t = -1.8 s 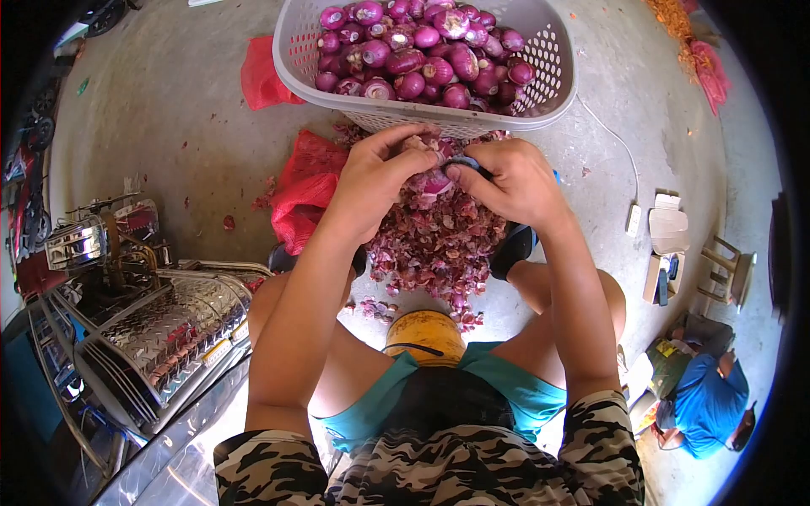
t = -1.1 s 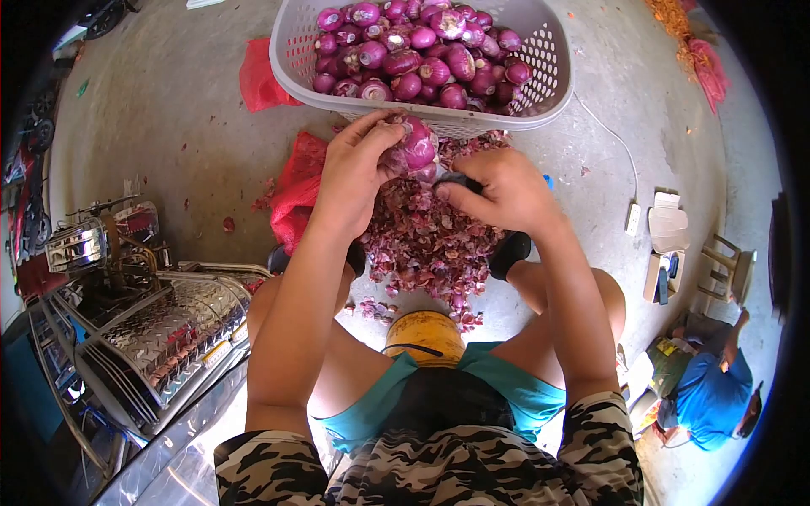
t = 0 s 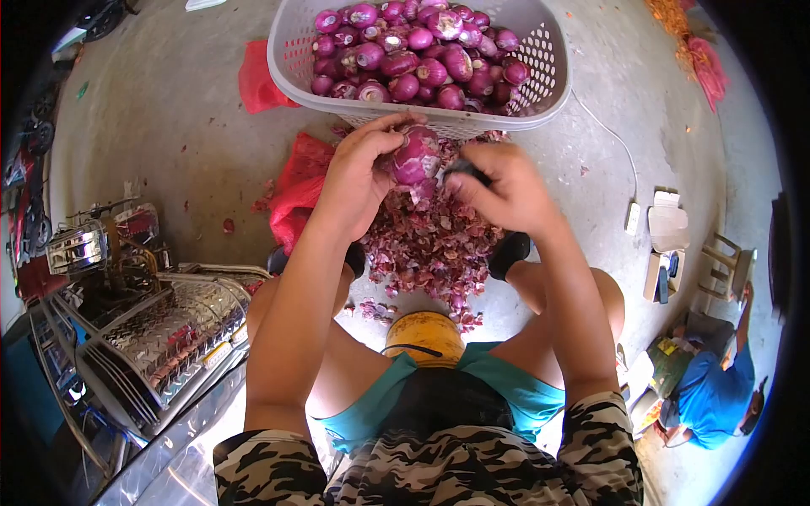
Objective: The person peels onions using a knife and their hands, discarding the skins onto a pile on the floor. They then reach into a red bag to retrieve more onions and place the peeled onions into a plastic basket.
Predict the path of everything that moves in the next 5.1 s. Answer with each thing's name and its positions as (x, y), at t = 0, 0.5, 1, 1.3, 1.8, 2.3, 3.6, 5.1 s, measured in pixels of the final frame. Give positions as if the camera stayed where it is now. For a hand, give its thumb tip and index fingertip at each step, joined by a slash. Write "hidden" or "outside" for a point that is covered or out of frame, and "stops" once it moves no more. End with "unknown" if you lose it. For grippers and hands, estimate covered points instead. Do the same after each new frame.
partly peeled red onion: (415, 156) (422, 168) (422, 172) (419, 177) (416, 174) stops
small dark knife: (463, 168) (457, 160) (460, 155) (454, 163) (465, 161) (459, 158) (448, 161) (443, 164)
left hand: (394, 133)/(416, 116) (406, 147)/(431, 127) (412, 152)/(436, 130) (412, 156)/(436, 137) (406, 145)/(433, 132) (394, 137)/(432, 131) (393, 139)/(428, 140) (397, 141)/(424, 136)
right hand: (448, 186)/(468, 175) (442, 176)/(460, 174) (446, 171)/(467, 165) (440, 177)/(466, 172) (448, 189)/(463, 169) (442, 185)/(462, 163) (430, 179)/(456, 169) (431, 184)/(447, 169)

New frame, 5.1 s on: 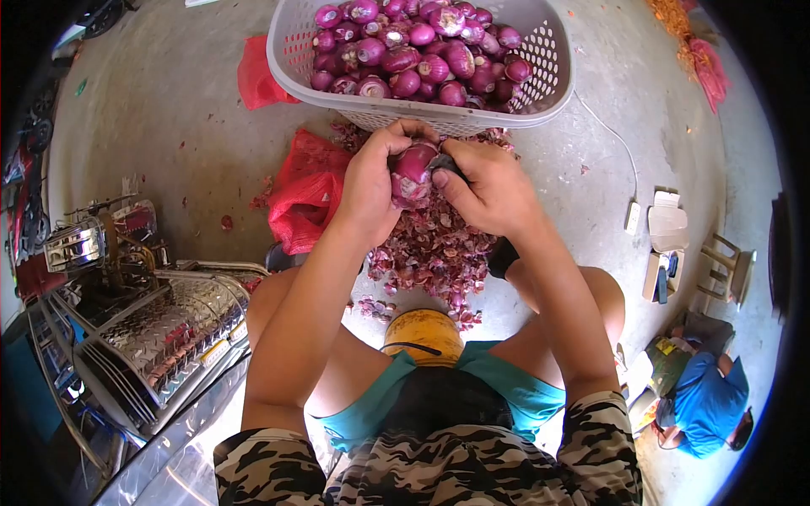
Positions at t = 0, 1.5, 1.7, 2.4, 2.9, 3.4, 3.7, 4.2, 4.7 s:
partly peeled red onion: (413, 172) (410, 169) (410, 169) (410, 172) (400, 159) (409, 166) (415, 173) (411, 172) (409, 166)
small dark knife: (445, 162) (437, 141) (442, 141) (441, 149) (450, 160) (437, 166) (445, 165) (436, 180) (434, 165)
left hand: (399, 137)/(427, 133) (387, 134)/(419, 122) (389, 134)/(420, 122) (390, 135)/(418, 125) (378, 129)/(406, 118) (389, 134)/(416, 126) (397, 134)/(427, 132) (396, 136)/(425, 136) (387, 129)/(412, 128)
right hand: (433, 181)/(449, 167) (433, 162)/(441, 157) (435, 162)/(450, 156) (433, 168)/(455, 172) (438, 185)/(459, 165) (427, 184)/(451, 173) (436, 182)/(457, 172) (432, 194)/(454, 179) (424, 186)/(449, 173)

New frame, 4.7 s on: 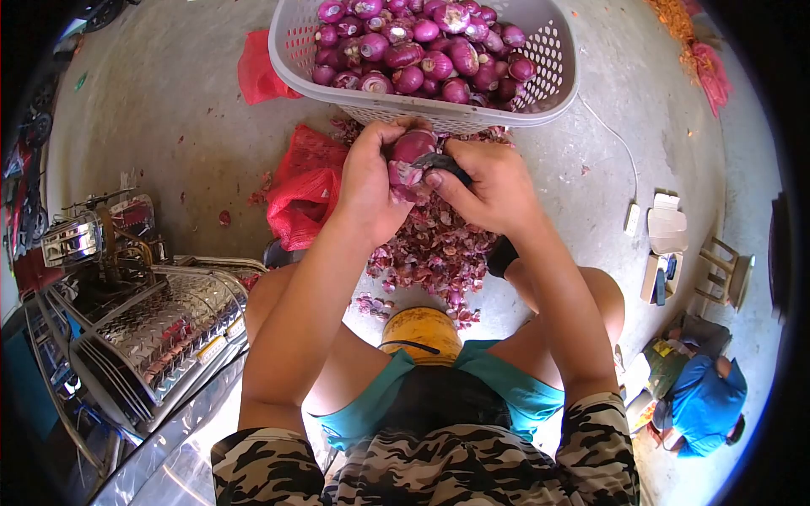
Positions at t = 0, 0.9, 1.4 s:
partly peeled red onion: (413, 162) (409, 122) (408, 124)
small dark knife: (438, 162) (442, 135) (449, 141)
left hand: (391, 124)/(416, 124) (393, 109)/(394, 102) (376, 106)/(398, 102)
right hand: (427, 183)/(453, 171) (456, 150)/(471, 150) (452, 157)/(468, 154)

